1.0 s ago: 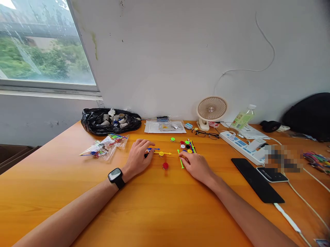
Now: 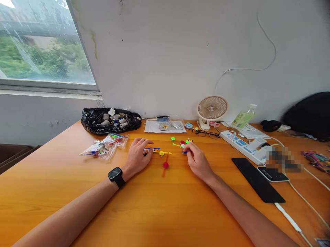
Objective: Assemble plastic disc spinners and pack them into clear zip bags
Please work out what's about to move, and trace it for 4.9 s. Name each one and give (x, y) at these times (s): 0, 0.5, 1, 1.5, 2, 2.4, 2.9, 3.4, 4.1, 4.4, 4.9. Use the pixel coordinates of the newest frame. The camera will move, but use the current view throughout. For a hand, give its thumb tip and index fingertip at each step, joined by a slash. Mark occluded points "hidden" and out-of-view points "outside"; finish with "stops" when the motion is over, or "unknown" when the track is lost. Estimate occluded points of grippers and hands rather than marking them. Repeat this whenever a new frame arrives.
green plastic spinner arrow: (178, 145) (180, 140) (179, 140) (178, 142) (178, 143) (178, 148) (177, 150) (176, 160) (167, 163) (167, 164) (167, 166)
green plastic disc: (173, 139) (173, 139) (173, 139) (173, 138) (173, 140) (173, 146) (172, 148) (170, 160) (165, 166) stops
red disc spinner: (166, 165) (166, 165) (166, 165) (166, 165) (166, 165) (166, 165) (165, 163) (157, 149) stops
yellow disc spinner: (161, 153) (161, 153) (161, 153) (160, 151) (158, 149) (162, 149) (162, 149) (157, 143) stops
blue disc spinner: (152, 150) (152, 150) (155, 149) (155, 145) (153, 144) (153, 143) (151, 142) stops
left hand: (151, 147)/(154, 145) (152, 148)/(154, 146) (157, 153)/(162, 153) (155, 152)/(159, 153) (154, 151)/(158, 150) (162, 159)/(161, 145) (166, 167)/(166, 160) (155, 150)/(157, 145) (164, 163)/(167, 163) (163, 164)/(167, 163) (165, 166)/(167, 168)
right hand: (188, 150)/(184, 152) (187, 148)/(180, 146) (183, 151)/(179, 144) (180, 153)/(178, 145) (180, 152)/(178, 148) (182, 150)/(182, 155) (182, 151)/(184, 159) (179, 154)/(188, 165) (174, 166)/(169, 167) (174, 164)/(167, 166) (175, 167)/(169, 170)

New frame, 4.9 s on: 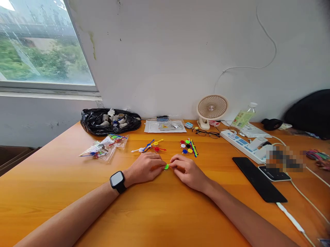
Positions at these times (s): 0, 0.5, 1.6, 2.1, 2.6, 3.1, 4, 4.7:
green plastic spinner arrow: (167, 166) (167, 164) (168, 163) (166, 164) (166, 164) (166, 164) (166, 164) (172, 174)
green plastic disc: (166, 167) (167, 165) (167, 164) (166, 164) (166, 164) (166, 164) (166, 164) (171, 175)
red disc spinner: (157, 149) (157, 149) (157, 149) (157, 149) (157, 149) (157, 149) (159, 152) (171, 163)
yellow disc spinner: (156, 143) (156, 143) (156, 143) (156, 143) (156, 143) (156, 143) (163, 146) (174, 165)
white disc spinner: (141, 150) (141, 150) (141, 150) (141, 150) hidden hidden hidden (147, 153)
left hand: (164, 167)/(167, 168) (165, 168)/(168, 167) (165, 163)/(168, 153) (149, 142)/(149, 141) (147, 142)/(147, 145) (149, 145)/(149, 144) (161, 161)/(164, 149) (171, 185)/(175, 173)
right hand: (175, 167)/(169, 170) (175, 164)/(171, 168) (176, 154)/(175, 155) (182, 148)/(182, 159) (184, 165)/(193, 170) (185, 153)/(190, 159) (192, 143)/(192, 144) (187, 147)/(186, 144)

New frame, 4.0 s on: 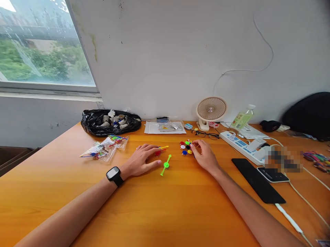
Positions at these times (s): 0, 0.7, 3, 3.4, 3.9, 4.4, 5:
green plastic spinner arrow: (166, 165) (172, 175) (169, 173) stops
green plastic disc: (166, 165) (171, 176) (169, 173) stops
red disc spinner: (159, 153) (171, 164) (162, 170) stops
yellow disc spinner: (163, 148) (174, 166) (175, 171) stops
white disc spinner: hidden (147, 154) (157, 166) stops
clear zip bag: hidden hidden (170, 125) (170, 125) (164, 124) (153, 113) (152, 115)
left hand: (161, 162)/(164, 150) (170, 187)/(175, 175) unknown
right hand: (191, 145)/(191, 145) (187, 148)/(186, 145) (192, 115)/(189, 116) (173, 127)/(170, 126) (169, 128)/(164, 125) (166, 119)/(166, 118) (168, 126)/(167, 125)

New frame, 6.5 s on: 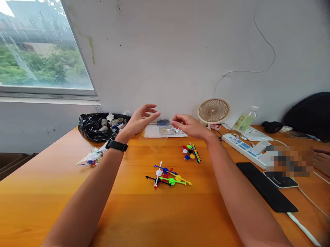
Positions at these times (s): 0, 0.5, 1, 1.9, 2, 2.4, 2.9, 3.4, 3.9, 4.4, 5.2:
clear zip bag: (157, 135) (154, 115) (152, 116) (155, 124) (156, 125) (166, 119) (171, 119) hidden hidden (159, 141) (139, 137)
left hand: (160, 114)/(158, 108) (156, 110)/(152, 107) (146, 109)/(142, 109) (150, 115)/(146, 116) (152, 115)/(149, 117) (147, 105)/(155, 111) (144, 104)/(153, 111) (138, 101)/(151, 109) (157, 145)/(169, 132) (153, 148)/(163, 133) (144, 143)/(148, 132)
right hand: (171, 122)/(173, 126) (159, 130)/(158, 122) (166, 121)/(168, 118) (159, 134)/(156, 128) (160, 134)/(153, 128) (161, 122)/(153, 118) (161, 130)/(157, 109) (161, 139)/(151, 120) (162, 145)/(155, 149) (164, 141)/(164, 139) (157, 159)/(157, 153)

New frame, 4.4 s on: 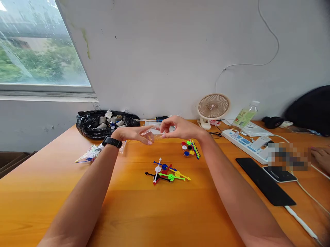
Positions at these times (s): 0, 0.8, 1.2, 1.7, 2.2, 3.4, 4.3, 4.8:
blue disc spinner: (165, 167) (165, 167) (165, 167) (162, 140) (163, 121) (142, 141) stops
white disc spinner: (158, 169) (158, 169) (158, 169) (158, 169) (158, 169) (155, 162) (161, 128) (148, 140)
clear zip bag: (152, 135) (135, 134) (136, 133) (135, 135) (147, 131) (141, 137) (143, 138) (144, 139)
left hand: (152, 144)/(162, 130) (143, 140)/(147, 129) (144, 139)/(147, 128) (146, 130)/(147, 130) (153, 126)/(159, 128) (153, 132)/(154, 133) (151, 125)/(158, 130) (152, 127)/(157, 131)
right hand: (163, 138)/(163, 135) (156, 156)/(156, 149) (158, 164)/(153, 164) (167, 132)/(165, 131) (171, 118)/(169, 116) (157, 165)/(156, 163) (166, 123)/(164, 126) (168, 120)/(170, 125)

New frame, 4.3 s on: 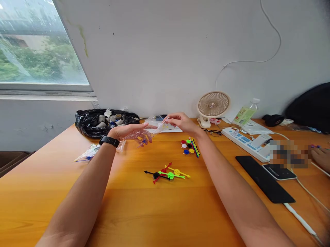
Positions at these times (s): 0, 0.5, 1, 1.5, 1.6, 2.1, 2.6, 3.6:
red disc spinner: (163, 171) (163, 171) (164, 171) (164, 164) stops
white disc spinner: (160, 126) (147, 139) (145, 140) (145, 140) (145, 140) (145, 140) (144, 140) (151, 141)
black disc spinner: (156, 175) (156, 175) (156, 175) (156, 175) (156, 175) (152, 175) (162, 126) (156, 135)
left hand: (150, 124)/(158, 129) (151, 126)/(156, 130) (152, 129)/(153, 133) (152, 133)/(153, 132) (152, 133)/(153, 132) (152, 133)/(153, 133) (151, 133)/(154, 133) (157, 131)/(163, 134)
right hand: (165, 121)/(163, 125) (167, 119)/(169, 124) (172, 169)/(168, 165) (167, 154)/(164, 152) (165, 153)/(164, 151) (156, 181)/(160, 173) (166, 129)/(167, 130) (160, 118)/(158, 127)

